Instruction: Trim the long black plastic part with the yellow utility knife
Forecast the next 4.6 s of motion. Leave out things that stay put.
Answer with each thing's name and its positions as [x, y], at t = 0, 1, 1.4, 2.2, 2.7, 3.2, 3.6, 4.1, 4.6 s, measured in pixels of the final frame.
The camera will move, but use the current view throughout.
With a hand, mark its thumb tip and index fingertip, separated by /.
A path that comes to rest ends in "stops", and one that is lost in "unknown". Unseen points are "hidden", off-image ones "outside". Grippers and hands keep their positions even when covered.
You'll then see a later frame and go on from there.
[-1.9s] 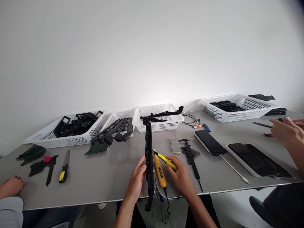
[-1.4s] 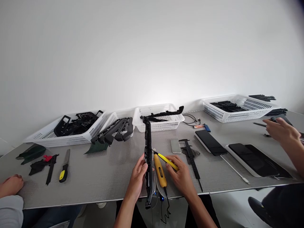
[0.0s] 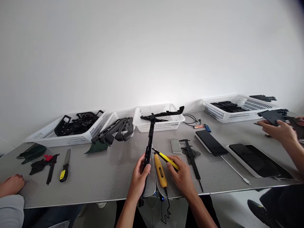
yellow utility knife: [167, 160] [167, 159] [167, 159] [167, 160] [165, 165] [166, 159] [168, 160] [165, 166] [164, 170]
left hand: [149, 163]/[146, 153] [149, 164]/[146, 154] [146, 162]/[146, 154] [144, 161]/[147, 154] stops
right hand: [168, 162]/[164, 158] [167, 162]/[164, 159] [168, 162]/[164, 158] [168, 161]/[164, 157] [170, 168]/[165, 167] [168, 161]/[165, 158] [168, 163]/[165, 159] [167, 166]/[165, 167] [170, 161]/[172, 169]

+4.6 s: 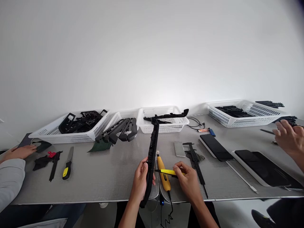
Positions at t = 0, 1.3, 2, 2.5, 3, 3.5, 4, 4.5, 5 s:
yellow utility knife: [168, 172] [171, 164] [171, 170] stops
left hand: [147, 162]/[149, 157] [146, 163]/[149, 158] [152, 166]/[149, 156] [153, 167]/[149, 154] [153, 167]/[151, 157] [153, 168]/[150, 156] [157, 169]/[151, 155] stops
right hand: [174, 164]/[175, 172] [172, 167]/[170, 165] [173, 173]/[168, 168] [175, 172]/[169, 167] [175, 171]/[170, 168] [170, 176]/[166, 168] stops

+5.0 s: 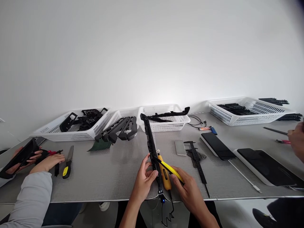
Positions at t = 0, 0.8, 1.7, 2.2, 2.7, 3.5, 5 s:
long black plastic part: [153, 156] [154, 156] [153, 156] [154, 156] [153, 155] [153, 149] hidden
yellow utility knife: [171, 169] [172, 174] [171, 176] [170, 172] [174, 173] [174, 169] [173, 180]
right hand: [171, 174]/[166, 167] [171, 179]/[165, 170] [171, 180]/[165, 171] [171, 178]/[164, 169] [173, 175]/[168, 169] [173, 172]/[170, 165] [175, 183]/[169, 184]

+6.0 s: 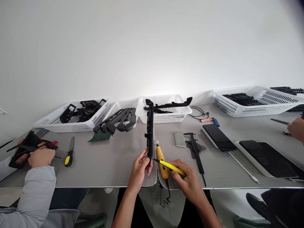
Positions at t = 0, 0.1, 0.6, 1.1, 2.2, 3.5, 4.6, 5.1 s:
long black plastic part: [150, 132] [150, 131] [150, 131] [152, 130] [153, 131] [153, 132] [155, 139] [153, 143]
left hand: [150, 156]/[147, 147] [150, 156]/[147, 147] [151, 159]/[146, 145] [152, 159]/[150, 146] [154, 160]/[152, 147] [153, 159]/[152, 149] [153, 158]/[154, 150] [154, 159]/[155, 153]

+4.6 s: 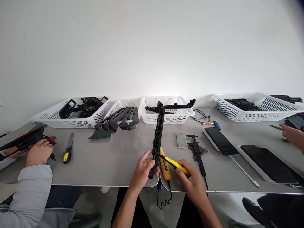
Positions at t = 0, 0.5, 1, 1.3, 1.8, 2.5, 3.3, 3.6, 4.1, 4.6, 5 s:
long black plastic part: [158, 139] [155, 143] [149, 143] [148, 141] [147, 144] [146, 145] [147, 146] [147, 145] [146, 142] stops
yellow utility knife: [175, 164] [173, 164] [174, 160] [170, 168] [169, 172] [170, 173] [170, 174] [170, 175] [170, 174] [171, 177] [171, 173]
left hand: [156, 158]/[156, 150] [156, 159]/[157, 153] [150, 154]/[152, 151] [136, 152]/[150, 150] [140, 151]/[149, 151] [143, 152]/[149, 157] [148, 153]/[149, 159] [147, 153]/[149, 158] [144, 152]/[149, 157] [144, 153]/[149, 153] [146, 153]/[150, 153]
right hand: [176, 166]/[172, 163] [175, 167]/[170, 162] [175, 167]/[171, 164] [170, 172]/[171, 176] [168, 174]/[170, 177] [173, 177]/[171, 180] [173, 178]/[170, 180] [174, 178]/[171, 180] [173, 177]/[169, 179] [175, 179]/[171, 181] [174, 176]/[169, 176]

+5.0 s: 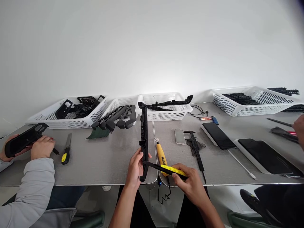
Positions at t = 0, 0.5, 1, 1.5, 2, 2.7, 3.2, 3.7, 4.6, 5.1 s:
long black plastic part: [144, 141] [145, 146] [147, 149] [147, 150] [148, 150] [147, 150] [150, 152] [149, 164] stops
yellow utility knife: [169, 170] [172, 167] [170, 165] [171, 162] [172, 162] [173, 163] [173, 163] [172, 163] [170, 168] [171, 167]
left hand: [144, 151]/[148, 151] [144, 150]/[149, 158] [139, 150]/[150, 154] [141, 151]/[151, 157] [142, 151]/[151, 162] [142, 150]/[152, 162] [144, 151]/[155, 159] [144, 153]/[151, 154] [144, 156]/[151, 147] [145, 153]/[152, 149]
right hand: [172, 172]/[168, 173] [173, 171]/[171, 171] [172, 169]/[169, 162] [174, 166]/[171, 160] [175, 166]/[171, 161] [175, 166]/[172, 160] [175, 166]/[171, 160] [175, 166]/[171, 161] [174, 170]/[170, 168] [174, 169]/[170, 166]

